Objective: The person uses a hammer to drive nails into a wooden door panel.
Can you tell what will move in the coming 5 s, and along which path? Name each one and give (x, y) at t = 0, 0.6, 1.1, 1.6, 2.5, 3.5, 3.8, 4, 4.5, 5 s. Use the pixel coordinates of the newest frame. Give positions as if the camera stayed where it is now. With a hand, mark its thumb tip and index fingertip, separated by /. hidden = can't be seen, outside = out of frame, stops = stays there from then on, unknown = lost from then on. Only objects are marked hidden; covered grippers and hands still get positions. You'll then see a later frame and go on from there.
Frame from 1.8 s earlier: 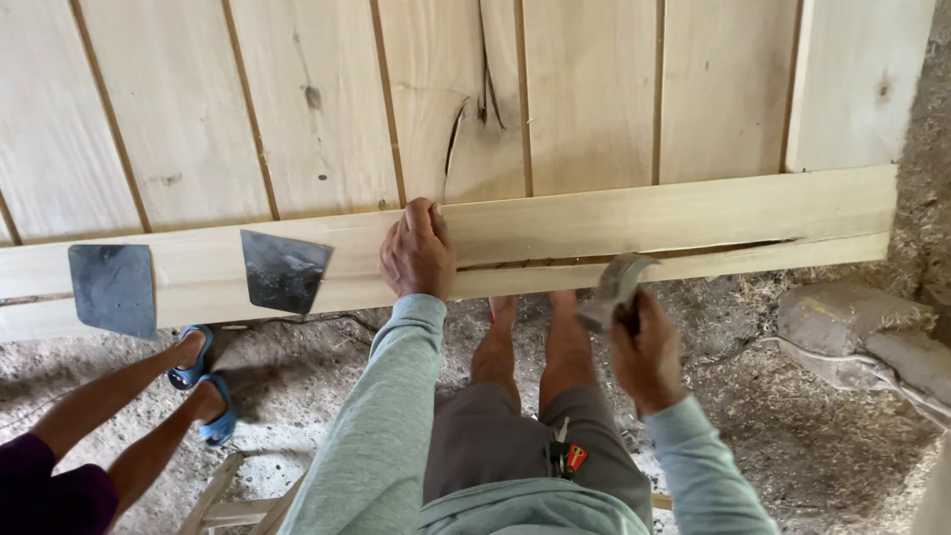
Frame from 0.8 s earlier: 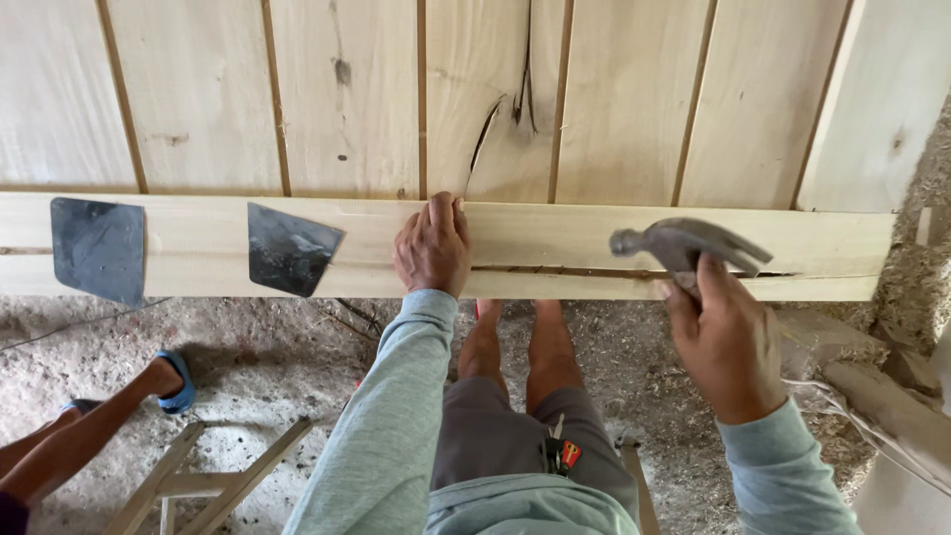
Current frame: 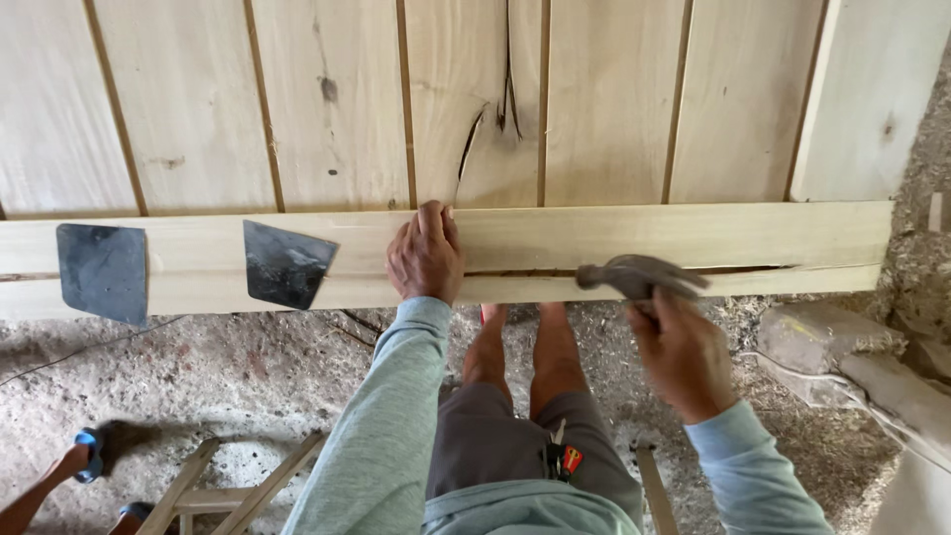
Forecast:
claw hammer with wooden handle: (642, 287) (633, 332) (608, 333) (625, 328) (650, 436) (727, 396) (736, 365) (721, 354) (756, 325) (712, 270)
left hand: (446, 205)/(438, 210) (448, 206)/(441, 212) (452, 210)/(445, 213) (453, 209)/(446, 211) (577, 363)/(597, 354) (654, 379)/(661, 386) (676, 368)/(679, 364) (661, 351)/(664, 348) (609, 285)/(600, 285) (610, 279)/(600, 284)
right hand: (634, 304)/(645, 297) (605, 318)/(599, 325) (587, 320)/(600, 312) (591, 320)/(600, 309) (606, 411)/(612, 393) (679, 387)/(686, 381) (689, 363)/(696, 371) (690, 357)/(694, 357) (743, 364)/(760, 294) (719, 318)/(731, 254)

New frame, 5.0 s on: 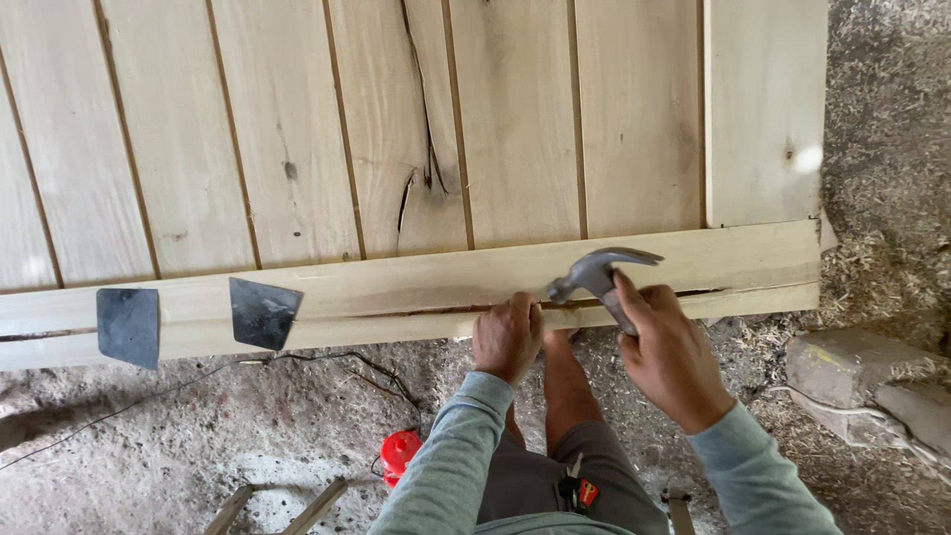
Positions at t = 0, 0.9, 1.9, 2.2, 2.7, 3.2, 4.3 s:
claw hammer with wooden handle: (606, 290) (582, 296) (611, 284) (574, 296) (606, 291) (563, 356) (582, 375)
left hand: (536, 305)/(528, 310) (497, 301)/(498, 303) (361, 265)/(358, 265) stops
right hand: (621, 336)/(618, 274) (608, 336)/(600, 275) (607, 328)/(625, 275) (592, 337)/(593, 283) (605, 336)/(616, 289) (534, 351)/(539, 345) (541, 363)/(550, 355)

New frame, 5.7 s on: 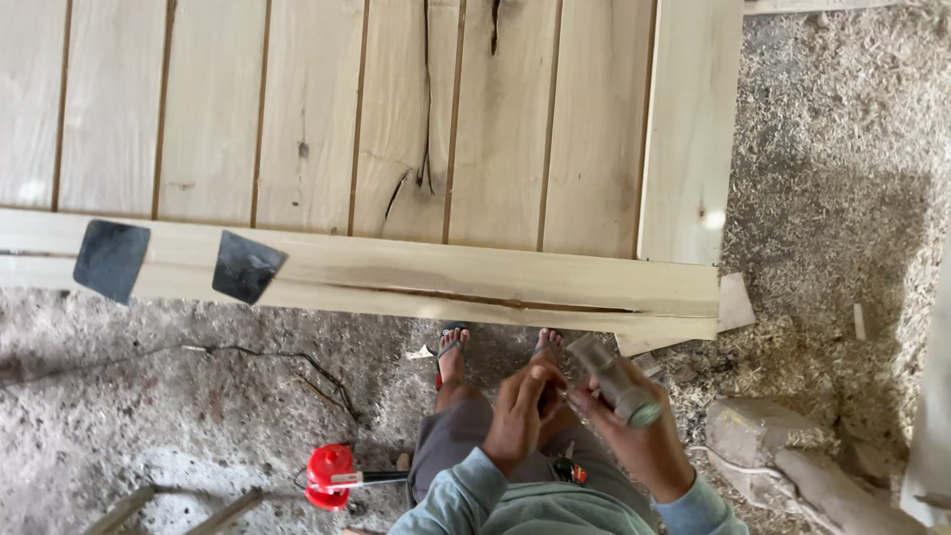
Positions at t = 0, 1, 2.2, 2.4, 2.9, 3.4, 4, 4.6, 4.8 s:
claw hammer with wooden handle: (614, 386) (635, 320) (573, 269) (550, 288) (566, 271) (579, 266) (541, 296) (572, 357) (547, 356)
left hand: (541, 371)/(559, 387) (514, 299)/(510, 303) (512, 301)/(507, 308) (511, 302)/(507, 308) (486, 297)/(488, 297) (390, 242)/(386, 243) (396, 241)/(391, 237) stops
right hand: (578, 400)/(586, 386) (631, 352)/(630, 308) (573, 301)/(574, 257) (568, 311)/(564, 268) (576, 300)/(571, 256) (576, 300)/(577, 257) (561, 323)/(557, 280) (549, 355)/(546, 361) (523, 349)/(522, 353)

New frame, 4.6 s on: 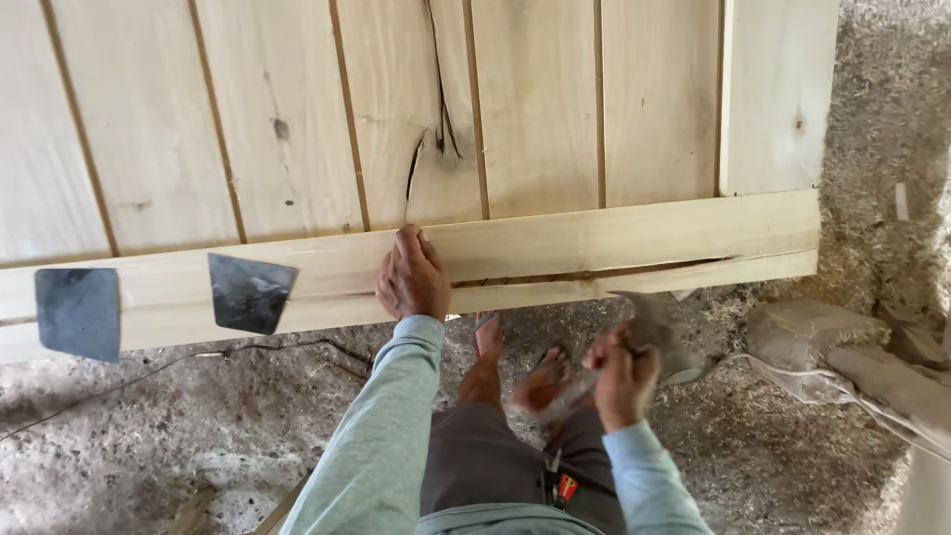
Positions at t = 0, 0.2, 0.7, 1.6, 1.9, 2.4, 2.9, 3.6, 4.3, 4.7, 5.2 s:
claw hammer with wooden handle: (639, 336) (610, 339) (601, 343) (638, 358) (667, 423) outside outside outside (791, 343) (716, 309) (711, 284)
left hand: (422, 234)/(416, 233) (420, 235)/(416, 235) (422, 236)/(418, 236) (422, 235)/(418, 235) (437, 261)/(439, 261) (519, 450)/(523, 429) (500, 441)/(504, 429) (537, 448)/(534, 444) (602, 315)/(591, 317) (592, 303)/(585, 307) (588, 301)/(582, 306)
right hand: (612, 337)/(610, 345) (581, 334)/(580, 338) (574, 330)/(582, 315) (600, 342)/(602, 340) (615, 398)/(627, 399) outside/(593, 522) outside outside/(681, 530) (787, 379)/(783, 310) (729, 350)/(730, 283) (717, 333)/(714, 270)

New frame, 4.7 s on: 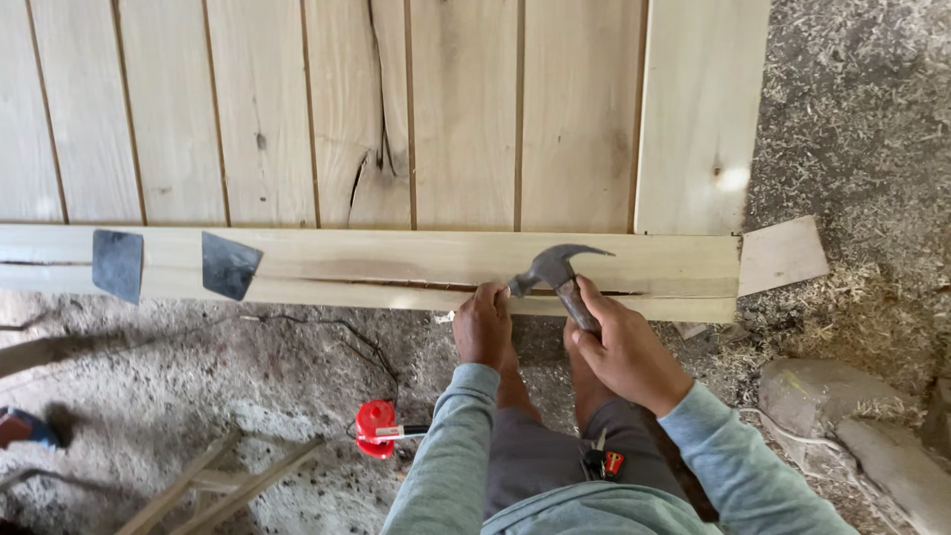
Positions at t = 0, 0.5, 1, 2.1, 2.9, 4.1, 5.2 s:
claw hammer with wooden handle: (569, 293) (567, 269) (549, 277) (612, 354) (511, 345) (415, 412) (524, 391)
left hand: (504, 287)/(499, 291) (502, 285)/(498, 289) (458, 293)/(459, 296) (390, 219)/(387, 221) (383, 220)/(381, 222) (420, 343)/(472, 372) (502, 384)/(504, 386)
right hand: (579, 333)/(582, 270) (571, 316)/(569, 256) (564, 317)/(561, 262) (570, 347)/(580, 335) (500, 331)/(499, 335) (421, 413)/(433, 401) (520, 389)/(536, 386)

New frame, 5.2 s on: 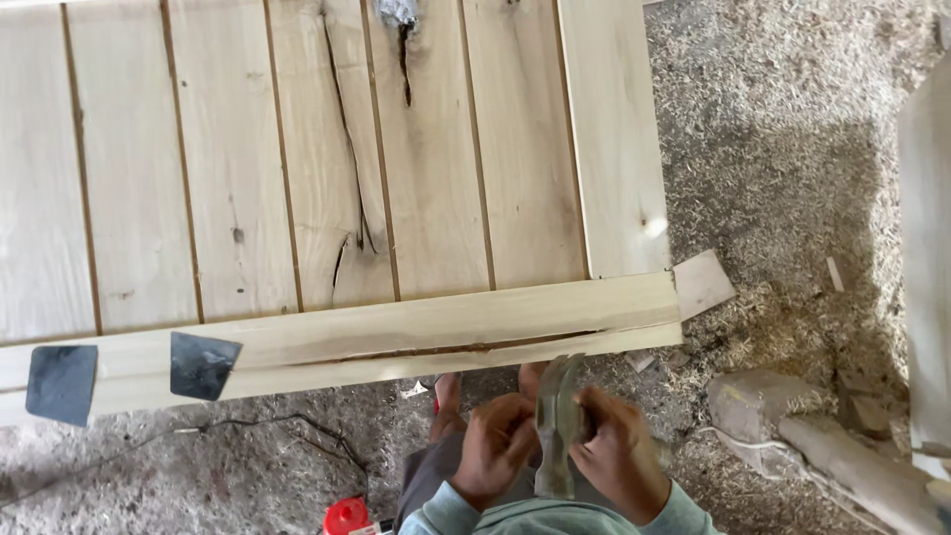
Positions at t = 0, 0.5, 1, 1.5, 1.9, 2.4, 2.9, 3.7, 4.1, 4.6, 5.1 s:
claw hammer with wooden handle: (559, 425) (558, 390) (630, 350) (571, 316) (570, 313) (553, 325) (574, 322) (547, 386) (543, 380) (559, 391) (569, 434)
left hand: (530, 423)/(531, 426) (533, 401)/(531, 402) (509, 339)/(505, 338) (512, 340)/(508, 343) (511, 341)/(507, 344) (439, 319)/(437, 320) (384, 295)/(380, 294) (395, 299)/(394, 297) (395, 299)/(395, 297) (395, 299)/(395, 296) (401, 313)/(410, 315)
right hand: (553, 424)/(569, 418) (570, 396)/(578, 383) (635, 379)/(630, 334) (581, 353)/(578, 300) (580, 350)/(576, 298) (572, 351)/(566, 302) (584, 356)/(586, 318) (527, 373)/(527, 374) (530, 364)/(529, 369) (534, 365)/(533, 369) (533, 401)/(538, 394)

